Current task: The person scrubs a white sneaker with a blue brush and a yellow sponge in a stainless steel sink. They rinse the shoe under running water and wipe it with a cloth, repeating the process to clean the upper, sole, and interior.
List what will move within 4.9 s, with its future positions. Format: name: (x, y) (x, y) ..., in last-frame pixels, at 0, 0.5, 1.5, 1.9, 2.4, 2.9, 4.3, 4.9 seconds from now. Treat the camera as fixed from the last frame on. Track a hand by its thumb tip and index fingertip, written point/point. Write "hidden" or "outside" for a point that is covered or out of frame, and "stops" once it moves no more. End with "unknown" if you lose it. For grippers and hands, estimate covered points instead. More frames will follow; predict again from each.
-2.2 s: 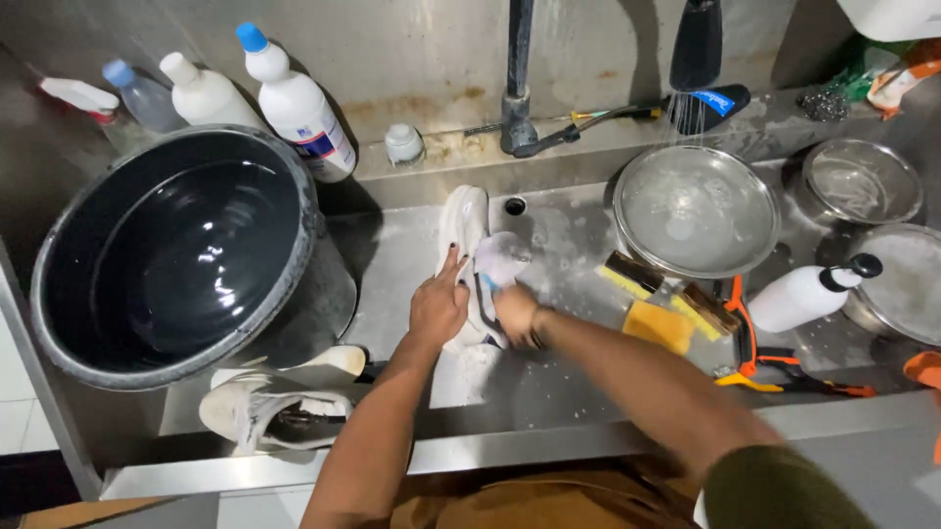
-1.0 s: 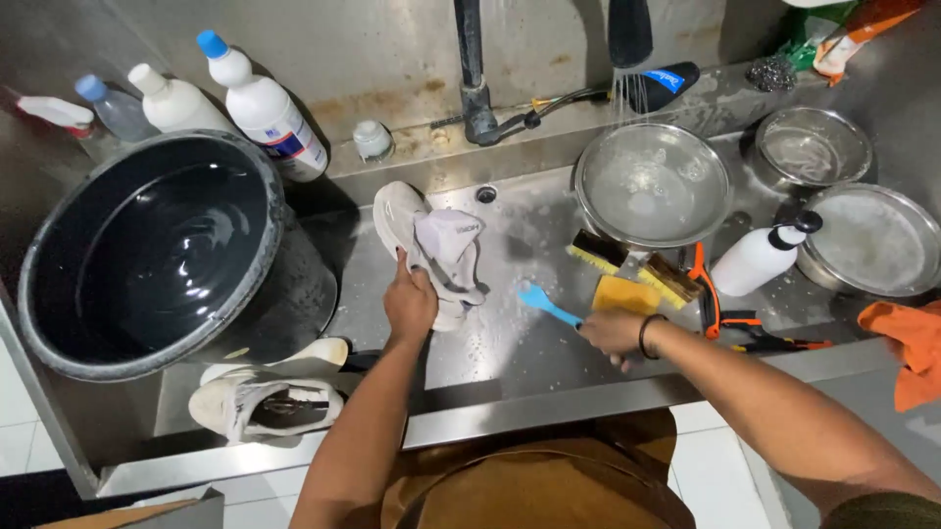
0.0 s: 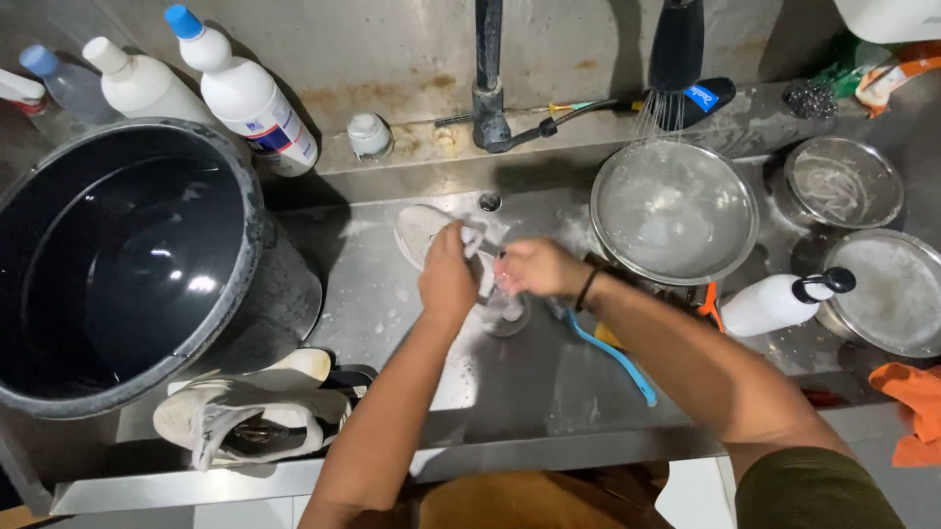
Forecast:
white sneaker: (470, 270) (463, 278) (465, 274) (473, 274) (479, 276) (494, 263) (518, 260) (520, 261)
left hand: (468, 262)/(459, 222) (461, 252)/(465, 247) (477, 263)/(476, 267) (489, 196)/(482, 201) (483, 234)/(481, 213) (490, 253)/(465, 229) (530, 239)/(512, 233) (491, 254)/(486, 229)
right hand: (508, 255)/(502, 261) (508, 317)/(508, 312) (499, 292)/(487, 260) (505, 299)/(484, 287) (595, 226)/(584, 221) (543, 230)/(538, 224) (646, 185)/(644, 178) (649, 186)/(648, 180)

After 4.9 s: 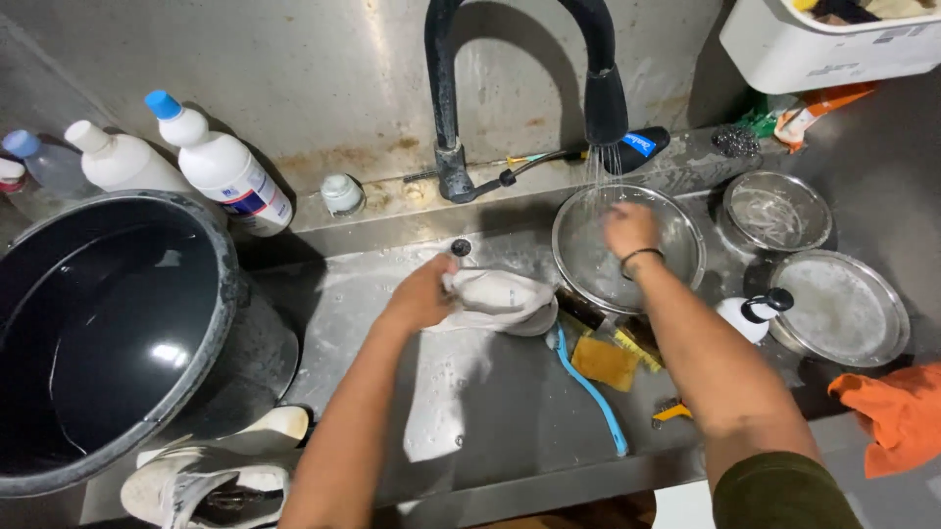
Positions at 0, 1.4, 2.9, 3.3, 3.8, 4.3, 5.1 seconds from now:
white sneaker: (485, 300) (454, 300) (473, 333) (471, 339) (466, 333) (466, 334) (449, 329)
yellow sponge: (604, 361) (604, 361) (604, 361) (605, 373) (512, 336) (524, 347) (476, 376)
left hand: (457, 295)/(451, 271) (491, 302)/(463, 270) (480, 313)/(488, 305) (473, 312)/(486, 308) (477, 314)/(491, 313) (480, 308)/(494, 307) (432, 312)/(412, 304)
right hand: (601, 224)/(600, 218) (564, 225)/(554, 235) (551, 314)/(546, 316) (614, 382)/(599, 352) (526, 342)/(510, 339) (542, 342)/(523, 338) (485, 378)/(480, 360)

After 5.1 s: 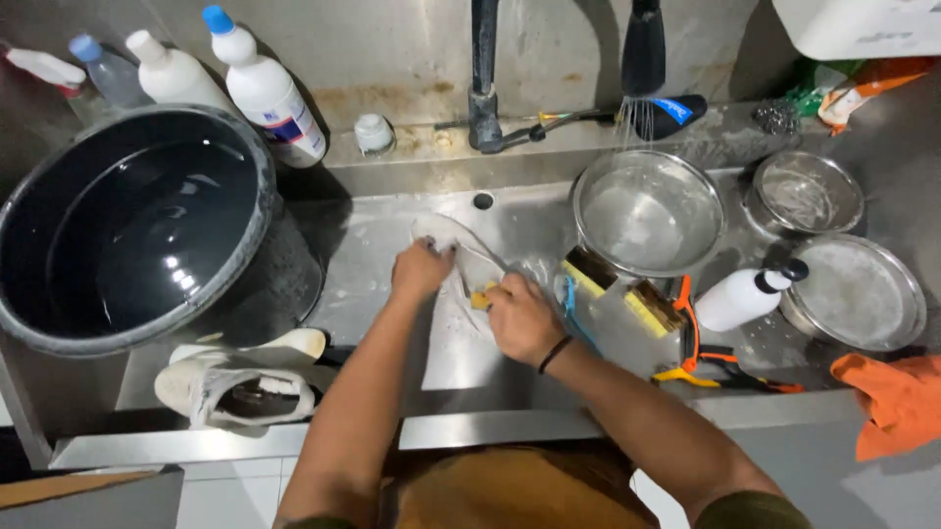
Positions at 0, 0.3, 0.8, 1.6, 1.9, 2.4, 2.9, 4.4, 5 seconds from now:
white sneaker: (462, 272) (464, 281) (479, 274) (430, 238) (429, 233) (437, 260) (429, 246) (454, 279) (444, 272)
yellow sponge: (482, 298) (491, 320) (547, 284) hidden hidden (541, 273) (603, 296) hidden hidden
left hand: (447, 253)/(429, 246) (439, 235)/(428, 230) (426, 207)/(412, 206) (424, 199)/(374, 166) (452, 214)/(397, 160) (381, 207)/(396, 206) (396, 198)/(373, 183) (417, 229)/(422, 216) (417, 221)/(421, 232)
right hand: (491, 315)/(488, 299) (498, 328)/(493, 310) (534, 268)/(530, 256) (540, 271)/(543, 271) (536, 283)/(539, 279) (537, 278)/(543, 276) (611, 309)/(606, 289) (456, 301)/(470, 301) (470, 279)/(477, 283)

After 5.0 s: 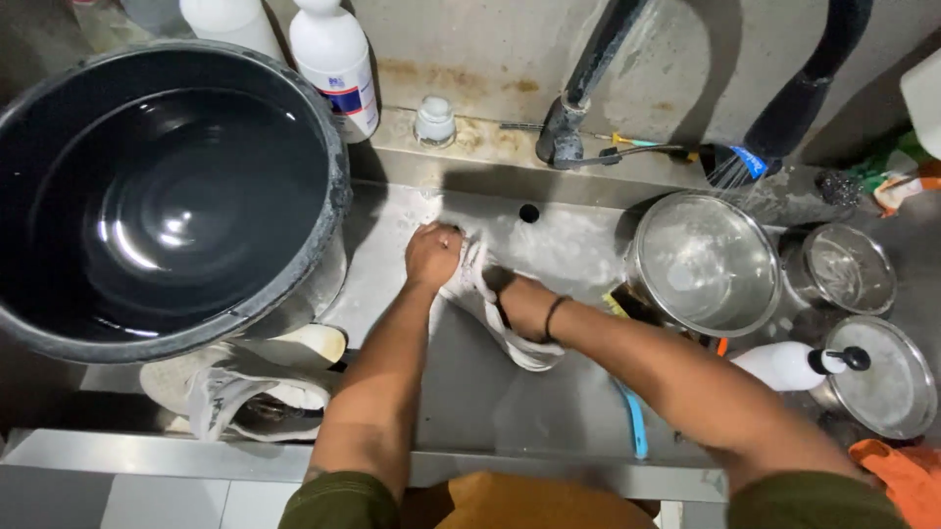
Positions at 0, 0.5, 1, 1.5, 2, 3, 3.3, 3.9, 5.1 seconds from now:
white sneaker: (479, 289) (493, 288) (495, 308) (504, 293) (506, 265) (502, 270) (505, 271) (499, 272) (494, 273)
yellow sponge: hidden (541, 315) (627, 286) (701, 261) (545, 285) (519, 294) (511, 296) (534, 252) (505, 290)
left hand: (460, 229)/(459, 241) (465, 226)/(450, 221) (477, 350)/(480, 291) (489, 305)/(517, 252) (508, 276)/(503, 235) (504, 282)/(496, 238) (507, 285)/(499, 236) (496, 285)/(493, 238) (492, 288)/(497, 240)
right hand: (506, 302)/(512, 306) (554, 329)/(552, 325) (526, 330)/(529, 336) (686, 275)/(688, 269) (562, 287)/(556, 276) (523, 268)/(523, 271) (513, 298)/(519, 308) (529, 272)/(527, 268) (511, 300)/(513, 304)

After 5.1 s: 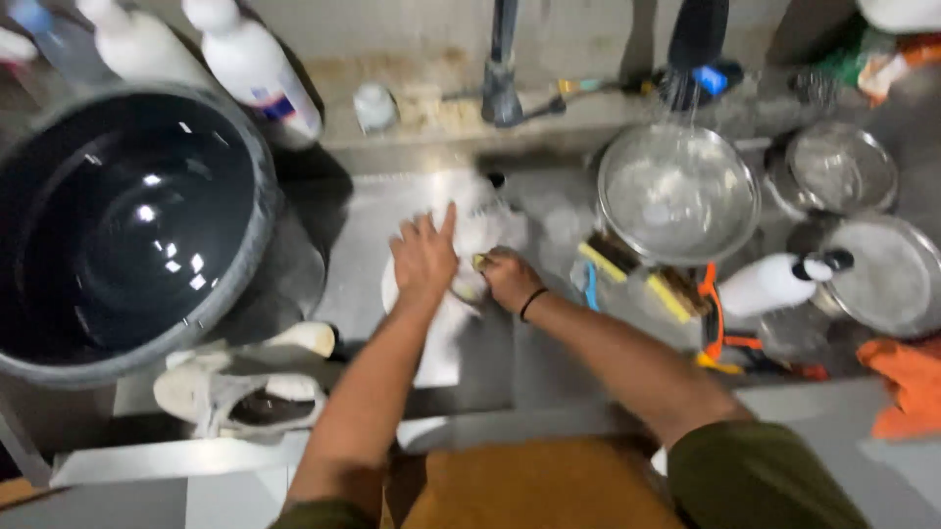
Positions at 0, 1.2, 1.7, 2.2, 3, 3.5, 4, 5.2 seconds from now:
white sneaker: (456, 247) (466, 257) (426, 245) (467, 225) (489, 222) (496, 234) (501, 222) (484, 259)
yellow sponge: (481, 263) (554, 271) (618, 209) hidden hidden hidden hidden hidden
left hand: (456, 262)/(452, 214) (469, 287)/(453, 224) (403, 249)/(371, 231) (476, 145)/(460, 137) (480, 130)/(487, 140) (487, 126)/(499, 139) (493, 129)/(507, 124) (483, 164)/(486, 152)
right hand: (488, 271)/(492, 275) (551, 268)/(547, 263) (618, 216)/(613, 211) (472, 261)/(474, 266) (484, 269)/(496, 254) (470, 260)/(475, 242) (501, 265)/(505, 267) (491, 315)/(498, 324)

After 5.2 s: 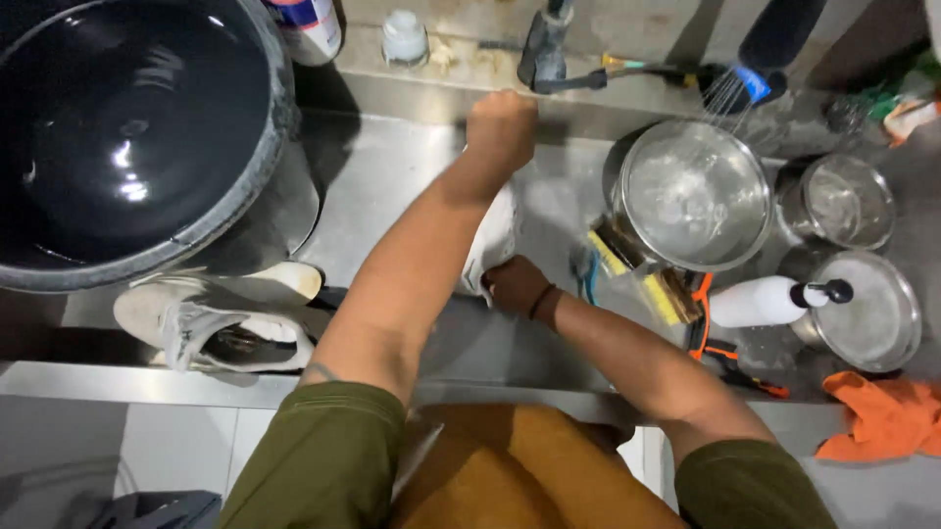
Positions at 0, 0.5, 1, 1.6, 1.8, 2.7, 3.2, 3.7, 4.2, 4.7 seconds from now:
left hand: (514, 130)/(519, 118) (492, 199)/(480, 171) (489, 194)/(473, 173) (486, 185)/(464, 168) (487, 185)/(465, 168) (501, 191)/(479, 169) (496, 191)/(471, 173) (492, 188)/(467, 170) (496, 188)/(471, 170) (499, 188)/(476, 170)
right hand: (486, 290)/(491, 299) (470, 288)/(475, 304) (464, 263)/(474, 274) (450, 281)/(449, 281) (446, 282)/(450, 286) (482, 275)/(477, 278) (488, 261)/(490, 268) (487, 280)/(484, 286) (484, 266)/(477, 271) (501, 263)/(484, 263)

